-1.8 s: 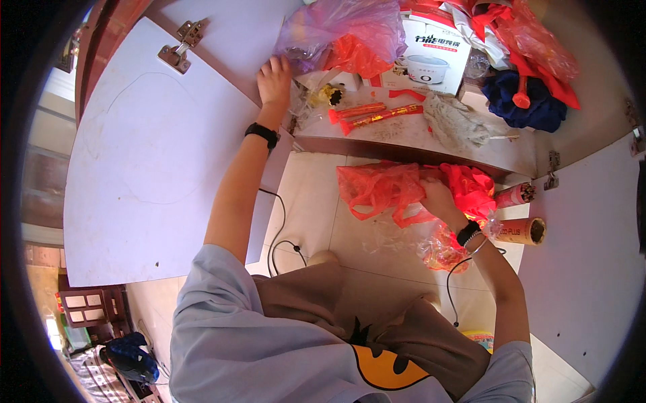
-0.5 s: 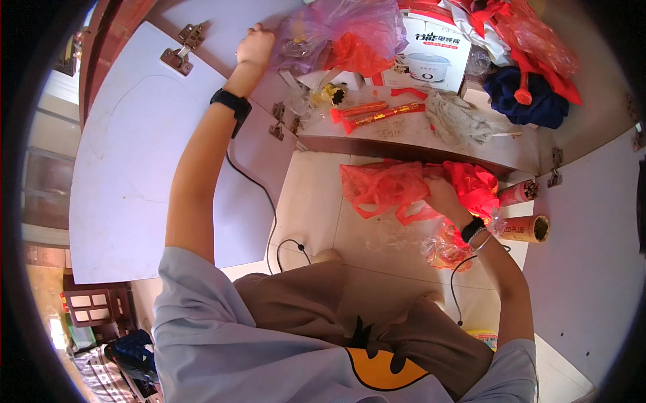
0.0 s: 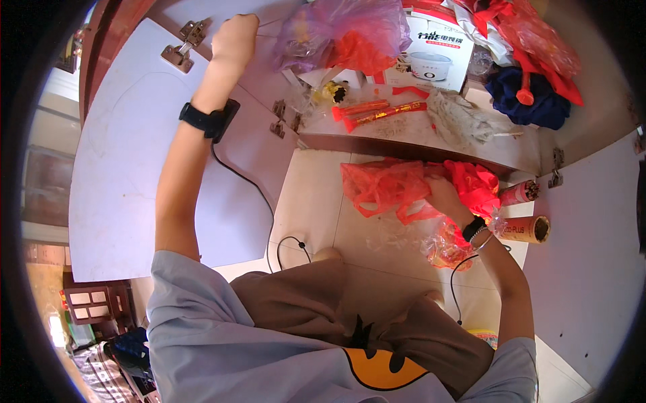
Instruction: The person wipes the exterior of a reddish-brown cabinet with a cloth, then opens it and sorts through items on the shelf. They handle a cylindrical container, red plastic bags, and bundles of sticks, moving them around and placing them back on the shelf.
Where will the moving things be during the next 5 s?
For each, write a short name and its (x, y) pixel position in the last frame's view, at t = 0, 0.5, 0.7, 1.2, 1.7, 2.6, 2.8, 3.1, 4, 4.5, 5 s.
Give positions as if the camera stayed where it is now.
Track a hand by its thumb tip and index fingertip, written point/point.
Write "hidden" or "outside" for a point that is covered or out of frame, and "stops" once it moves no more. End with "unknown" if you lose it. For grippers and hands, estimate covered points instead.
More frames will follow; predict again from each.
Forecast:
translucent red plastic bag of sticks: (388, 185) (390, 183) (398, 180) (399, 178) (400, 180) (404, 179) (408, 177) (411, 175) (423, 177) (414, 173) (416, 179)
long thin wooden stick: hidden hidden (356, 47) (316, 35) (321, 49) (321, 51) (323, 54) (331, 57) (442, 145) (458, 120) (455, 154)
thin wooden stick: hidden hidden hidden hidden (343, 83) (341, 81) hidden hidden hidden (405, 151) (421, 179)
left hand: (243, 34)/(248, 29) (279, 44)/(295, 31) (306, 75)/(320, 64) (279, 70)/(287, 56) (311, 89)/(315, 79) (348, 89)/(346, 91) (337, 91)/(343, 95) (351, 93)/(364, 105) (423, 153)/(419, 154) (413, 136)/(407, 137) (418, 167)/(412, 163)
right hand: (426, 194)/(421, 180) (428, 187)/(426, 170) (440, 178)/(439, 161) (450, 168)/(446, 155) (450, 168)/(445, 160) (462, 163)/(459, 153) (471, 159)/(468, 152) (472, 152)/(468, 147) (483, 154)/(481, 154) (476, 150)/(473, 153) (490, 148)/(488, 144)

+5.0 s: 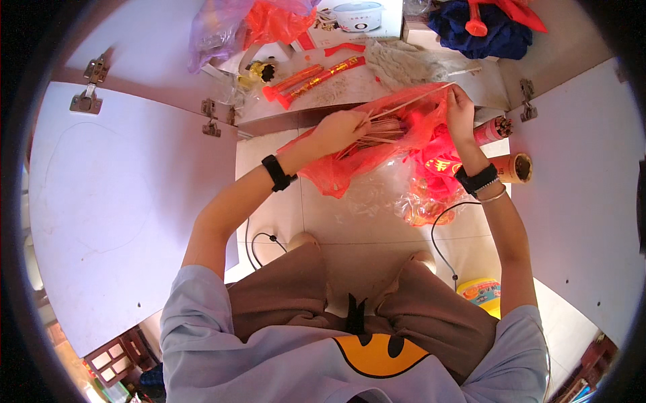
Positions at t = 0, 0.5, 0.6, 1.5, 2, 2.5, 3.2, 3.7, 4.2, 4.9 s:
translucent red plastic bag of sticks: (371, 139) (367, 135) (367, 133) (362, 134) (357, 129) (362, 125) (359, 127) (351, 126) (355, 127) (360, 126)
long thin wooden stick: (408, 104) (398, 111) (391, 114) (347, 137) (339, 127) (323, 124) (323, 124) (323, 124) (321, 126) (335, 117)
left hand: (370, 126)/(362, 124) (361, 148)/(366, 131) (354, 150)/(358, 134) (304, 137)/(302, 132) (294, 139)/(296, 123) (280, 135)/(291, 114) (272, 138)/(269, 136) (298, 183)/(292, 177) (301, 187)/(296, 184) (280, 183)/(272, 177)
right hand: (447, 89)/(444, 85) (449, 80)/(427, 79) (448, 78)/(427, 77) (414, 92)/(408, 74) (424, 83)/(419, 66) (450, 71)/(445, 61) (453, 72)/(448, 62) (422, 84)/(424, 68) (333, 131)/(329, 123) (361, 115)/(362, 117)

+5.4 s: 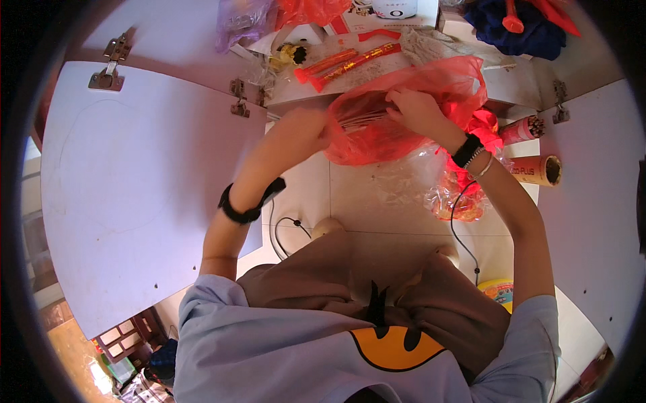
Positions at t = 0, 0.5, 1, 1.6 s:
translucent red plastic bag of sticks: (400, 113) (399, 111) (377, 138) (373, 132)
left hand: (327, 139)/(322, 135) (340, 109)/(336, 84) (367, 175)/(368, 143) (353, 161)/(360, 117)
right hand: (391, 109)/(394, 102) (463, 95)/(465, 79) (415, 133)/(413, 99) (404, 149)/(393, 109)

